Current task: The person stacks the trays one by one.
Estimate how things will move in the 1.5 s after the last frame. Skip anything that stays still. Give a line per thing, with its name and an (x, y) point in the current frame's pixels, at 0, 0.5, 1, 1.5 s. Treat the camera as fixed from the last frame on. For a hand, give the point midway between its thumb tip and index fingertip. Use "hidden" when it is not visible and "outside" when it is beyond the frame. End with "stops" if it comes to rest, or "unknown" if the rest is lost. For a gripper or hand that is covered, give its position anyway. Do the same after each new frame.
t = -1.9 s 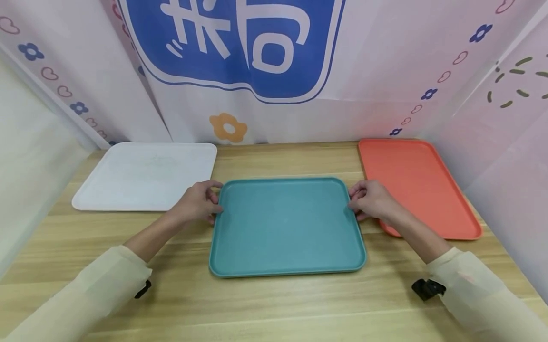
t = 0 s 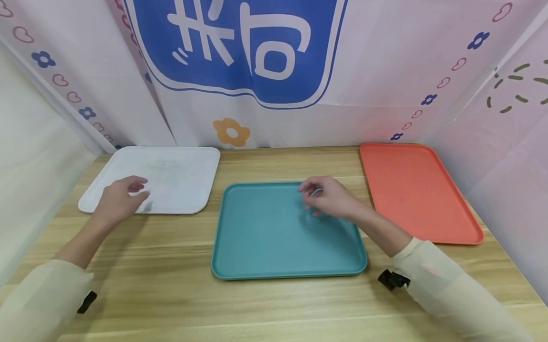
left hand: (142, 186) (124, 187) (115, 187) (102, 187)
right hand: (293, 196) (278, 195) (258, 198) (243, 196)

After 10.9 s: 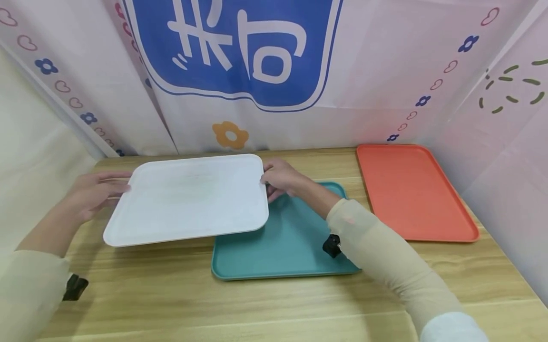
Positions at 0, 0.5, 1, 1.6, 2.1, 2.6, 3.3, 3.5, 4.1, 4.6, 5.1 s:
white tray: (193, 197) (207, 197) (215, 198) (225, 197) (231, 198) (238, 198) (249, 200) (251, 201) (259, 202) (265, 203) (273, 207)
left hand: (130, 182) (142, 181) (151, 179) (159, 178) (164, 178) (172, 178) (184, 179) (185, 179) (193, 180) (198, 183) (205, 185)
right hand: (252, 178) (265, 180) (273, 180) (282, 181) (288, 182) (294, 182) (304, 184) (306, 184) (313, 185) (317, 186) (324, 186)

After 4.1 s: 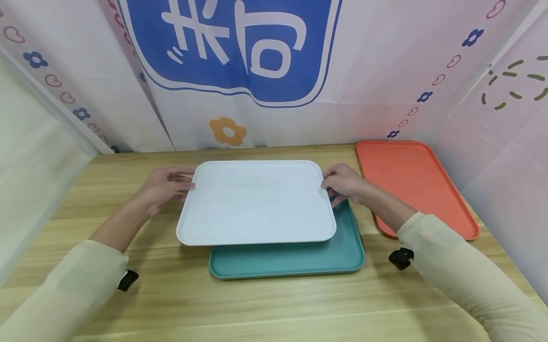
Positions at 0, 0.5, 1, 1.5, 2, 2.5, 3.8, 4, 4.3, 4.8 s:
white tray: (258, 200) (263, 202) (272, 205) (275, 206) (279, 207) (281, 208) (282, 212) stops
left hand: (190, 178) (194, 181) (202, 183) (205, 185) (210, 187) (211, 188) (211, 191) (211, 192) stops
right hand: (313, 183) (317, 184) (324, 184) (327, 182) (329, 183) (331, 184) (333, 187) (333, 188) stops

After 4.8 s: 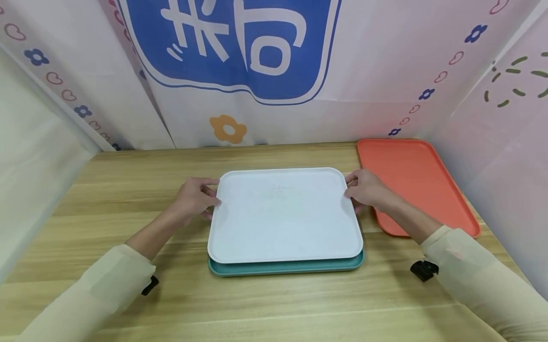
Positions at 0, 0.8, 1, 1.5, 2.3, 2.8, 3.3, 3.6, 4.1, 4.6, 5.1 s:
left hand: (213, 193) (212, 195) (212, 195) (214, 196) (214, 198) (215, 191) (237, 189) (255, 192) (287, 193) (317, 193) (344, 190)
right hand: (336, 189) (336, 192) (337, 193) (338, 193) (337, 193) (341, 185) (366, 176) (384, 172) (418, 172) (438, 175) (443, 178)

